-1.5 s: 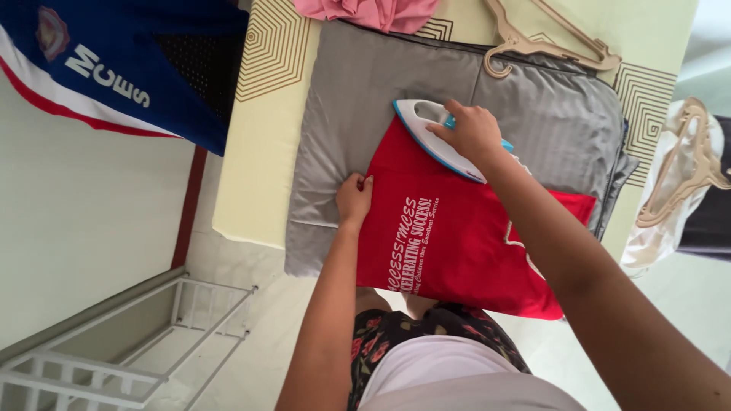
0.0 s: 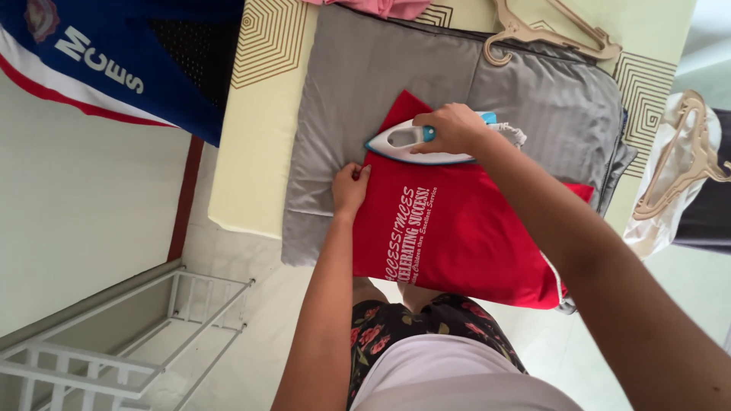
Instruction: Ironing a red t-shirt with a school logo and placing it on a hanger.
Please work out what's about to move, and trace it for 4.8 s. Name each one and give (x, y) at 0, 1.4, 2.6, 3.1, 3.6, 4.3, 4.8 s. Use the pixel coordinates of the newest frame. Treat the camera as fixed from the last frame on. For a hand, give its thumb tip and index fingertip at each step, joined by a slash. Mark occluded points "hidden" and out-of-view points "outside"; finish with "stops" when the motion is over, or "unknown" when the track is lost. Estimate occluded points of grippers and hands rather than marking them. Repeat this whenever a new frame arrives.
white and blue iron: (434, 140) (440, 133) (428, 125) (443, 120) (452, 132) (439, 136) (425, 138)
right hand: (414, 154)/(417, 128) (417, 128)/(431, 102) (404, 125)/(419, 104) (416, 111)/(437, 89) (428, 116)/(448, 96) (417, 148)/(426, 121) (401, 152)/(410, 126)

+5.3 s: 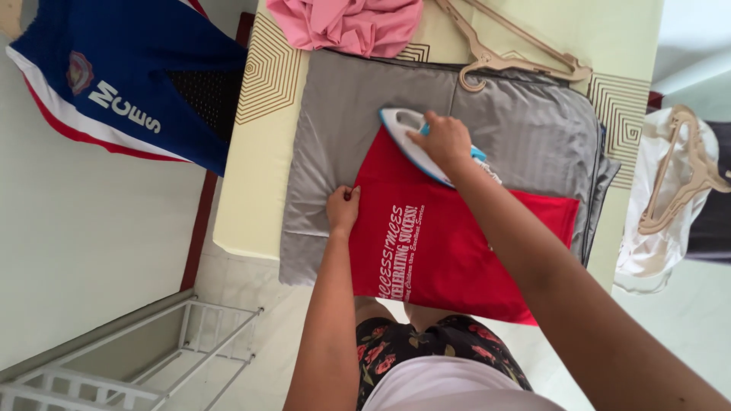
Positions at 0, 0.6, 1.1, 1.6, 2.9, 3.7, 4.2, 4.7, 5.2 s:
white and blue iron: (431, 145) (645, 173) (642, 147) (622, 143) hidden outside stops
red t-shirt with school logo: (451, 242) (451, 242) (451, 242) (451, 242) (485, 220) (608, 249) (614, 340) (598, 343) (488, 266)
left hand: (358, 186)/(353, 194) (463, 170)/(459, 164) (580, 172)/(576, 166) (556, 172)/(554, 167) (404, 172)/(413, 168) (657, 175)/outside outside/(709, 164) (508, 283)/(493, 287) (417, 84)/(406, 61)
right hand: (405, 136)/(427, 125) (655, 187)/(691, 169) (652, 168)/(661, 172) (626, 166)/(646, 156) (372, 268)/(376, 240) (627, 298)/(674, 289) outside outside (724, 169)/(711, 157)

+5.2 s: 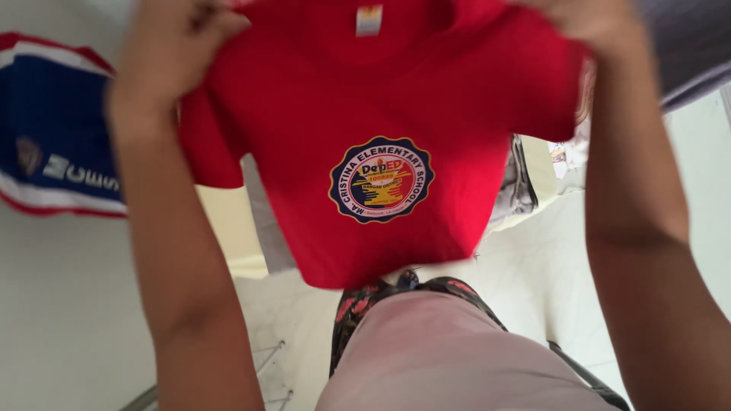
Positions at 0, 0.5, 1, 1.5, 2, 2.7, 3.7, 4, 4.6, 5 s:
red t-shirt with school logo: (379, 154) (380, 166) (388, 177) (382, 165) (380, 158) (383, 152) (382, 104) stops
left hand: (235, 28)/(226, 19) (286, 155)/(282, 157) (280, 151)/(283, 156) (329, 214)/(330, 219) (312, 235)/(305, 237) (303, 84)/(298, 80) (336, 157)/(314, 136) (325, 198)/(300, 185) (376, 176)/(369, 153) (352, 200)/(327, 176)
right hand: (528, 22)/(517, 19) (463, 121)/(471, 124) (458, 154)/(465, 161) (460, 189)/(465, 194) (477, 193)/(485, 188) (450, 53)/(452, 51) (427, 135)/(441, 107) (446, 170)/(460, 155) (390, 173)/(390, 151) (459, 173)/(478, 150)

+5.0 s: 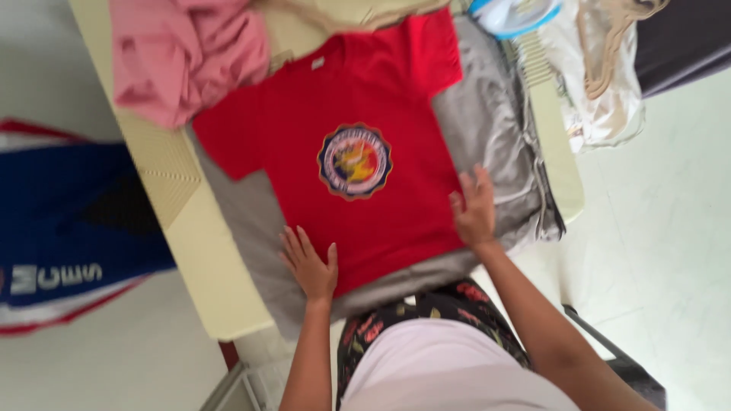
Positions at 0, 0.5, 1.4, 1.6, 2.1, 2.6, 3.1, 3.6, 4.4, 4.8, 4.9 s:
white and blue iron: (514, 15) outside (464, 149) (438, 144) (417, 117) (447, 133) (446, 140) (452, 141) (440, 177) (403, 132) (402, 129)
left hand: (340, 240)/(307, 221) (425, 159)/(413, 128) (391, 189)/(379, 161) (391, 189)/(376, 158) (390, 192)/(375, 159) (398, 204)/(372, 159) (398, 205)/(371, 163) (400, 206)/(374, 163) (395, 216)/(372, 170) stops
right hand: (452, 193)/(472, 167) (512, 25)/(538, 7) (461, 143)/(480, 133) (425, 131)/(446, 129) (411, 104)/(432, 101) (440, 119)/(463, 120) (440, 126)/(461, 125) (449, 130)/(469, 123) (433, 170)/(441, 147) (393, 118)/(409, 107) (394, 112)/(413, 106)

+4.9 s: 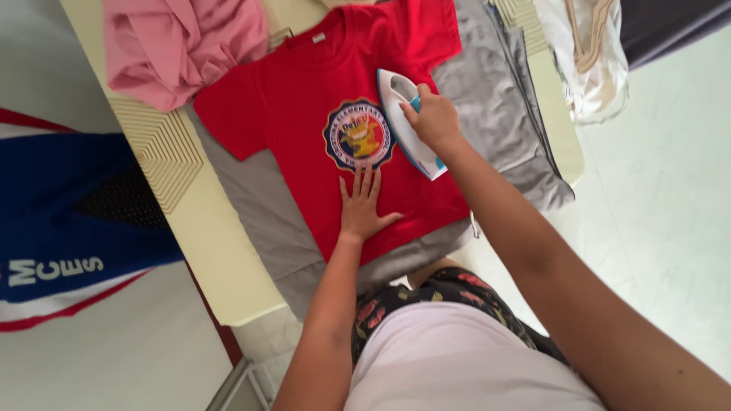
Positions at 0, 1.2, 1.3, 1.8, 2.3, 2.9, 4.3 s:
white and blue iron: (411, 123) (440, 169) (442, 176) (456, 202) (381, 165) (353, 144) (357, 191)
left hand: (402, 215)/(376, 167) (382, 234)/(335, 202) (381, 235)/(333, 204) (338, 190)/(318, 181) (295, 104)/(292, 116) (288, 107)/(285, 114) (280, 105)/(273, 108)
right hand: (403, 106)/(422, 100) (434, 189)/(421, 167) (441, 201)/(421, 181) (459, 225)/(435, 207) (363, 157)/(378, 142) (342, 130)/(360, 123) (344, 182)/(361, 169)

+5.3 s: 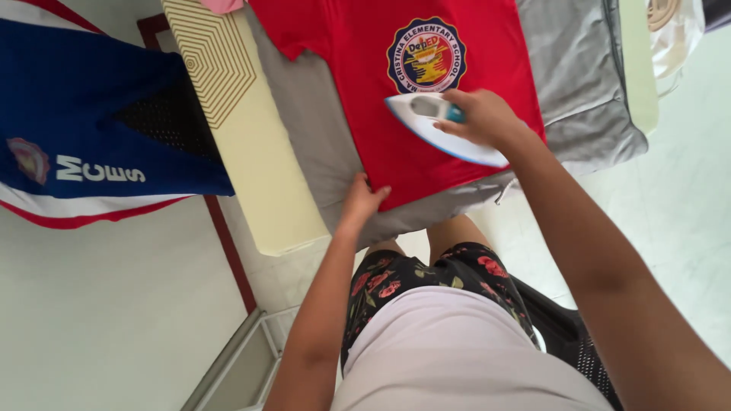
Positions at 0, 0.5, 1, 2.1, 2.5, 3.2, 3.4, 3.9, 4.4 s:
white and blue iron: (450, 128) (438, 155) (433, 187) (493, 144) (496, 161) (506, 164) (497, 143) (477, 128) (470, 144)
left hand: (384, 185)/(366, 176) (370, 206)/(360, 204) (349, 207)/(343, 210) (399, 196)/(387, 180) (399, 193)/(387, 182) (396, 196)/(380, 181) (401, 196)/(395, 181) (417, 201)/(422, 189) (344, 168)/(331, 161)
right hand: (436, 127)/(444, 98) (424, 172)/(418, 146) (422, 208)/(411, 184) (484, 165)/(472, 138) (490, 185)/(475, 159) (491, 178)/(486, 151) (486, 153)/(485, 123) (460, 136)/(463, 107) (460, 152)/(458, 125)

